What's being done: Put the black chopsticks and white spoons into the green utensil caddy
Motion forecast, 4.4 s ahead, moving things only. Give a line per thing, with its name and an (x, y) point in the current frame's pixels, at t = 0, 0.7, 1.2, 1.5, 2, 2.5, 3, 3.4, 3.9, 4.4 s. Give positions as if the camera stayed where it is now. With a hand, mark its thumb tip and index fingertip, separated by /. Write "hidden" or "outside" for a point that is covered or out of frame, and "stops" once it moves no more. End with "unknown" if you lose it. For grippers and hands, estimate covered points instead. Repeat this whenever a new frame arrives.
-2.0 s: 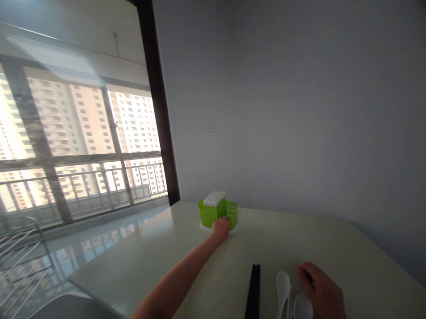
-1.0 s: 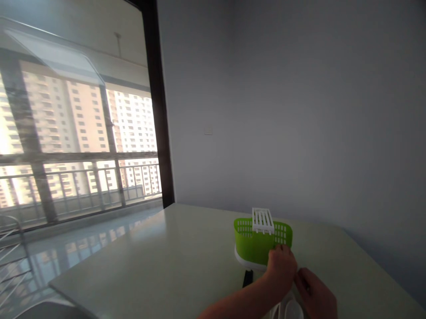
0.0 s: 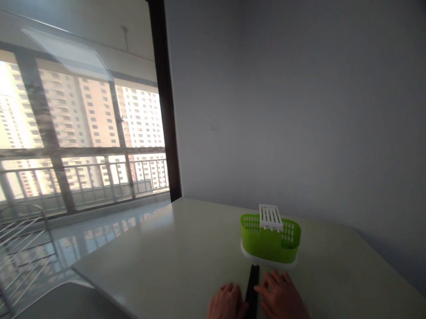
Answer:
pair of black chopsticks: (250, 287) (243, 283) (233, 275) (227, 259) (226, 258) (228, 266) (229, 270) (231, 243) (253, 211) (257, 213)
left hand: (242, 307)/(240, 303) (239, 302)/(236, 291) (222, 290)/(224, 284) (224, 265)/(226, 265) (226, 267)/(228, 262) (231, 269)/(232, 267) (231, 269)/(232, 272) (231, 239)/(232, 241) (253, 208)/(253, 210) (253, 212)/(255, 208)
right hand: (263, 301)/(256, 291) (253, 301)/(251, 296) (248, 299)/(248, 292) (241, 289)/(240, 281) (232, 282)/(230, 282) (228, 285)/(228, 286) (248, 280)/(241, 269) (273, 279)/(266, 272) (276, 277)/(271, 270) (276, 278)/(270, 271)

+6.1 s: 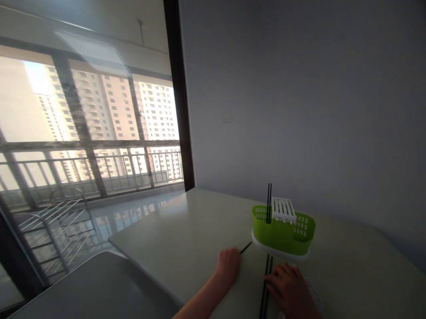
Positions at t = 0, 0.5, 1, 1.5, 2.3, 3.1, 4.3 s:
pair of black chopsticks: hidden (236, 232) (243, 239) (260, 254) (265, 250) (251, 229) (267, 205)
right hand: (270, 285)/(266, 284) (272, 286)/(267, 282) (273, 282)/(269, 279) (264, 279)/(259, 267) (273, 235)/(266, 228) (272, 238)/(266, 233) (300, 257)/(296, 249)

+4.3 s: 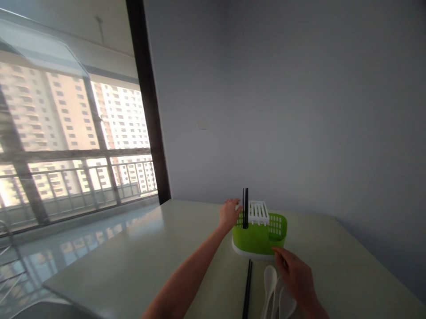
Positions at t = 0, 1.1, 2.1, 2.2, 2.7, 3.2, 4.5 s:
pair of black chopsticks: (248, 289) (228, 257) (235, 212) (233, 196) (243, 208) stops
white spoon: (269, 287) (269, 287) (269, 287) (269, 287) (269, 287) (269, 287) (237, 204)
left hand: (240, 208)/(240, 205) (218, 264)/(222, 263) (236, 209)/(237, 208) (234, 195)/(235, 194) (243, 208)/(243, 209) (240, 220)/(240, 222) (234, 193)/(232, 194)
right hand: (277, 257)/(274, 250) (270, 262)/(265, 256) (257, 270)/(253, 264) (261, 267)/(257, 262) (265, 265)/(261, 261) (280, 250)/(276, 248) (275, 254)/(272, 253)

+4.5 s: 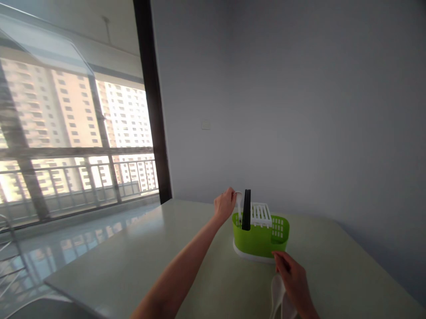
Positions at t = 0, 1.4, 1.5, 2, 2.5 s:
white spoon: (239, 206) (241, 215) stops
white spoon: (276, 296) (276, 296) (276, 296) (274, 298) (259, 284)
left hand: (236, 193)/(234, 195) (245, 225)/(244, 225) (256, 246)/(255, 247) (274, 279)/(272, 277) (253, 261)/(251, 266)

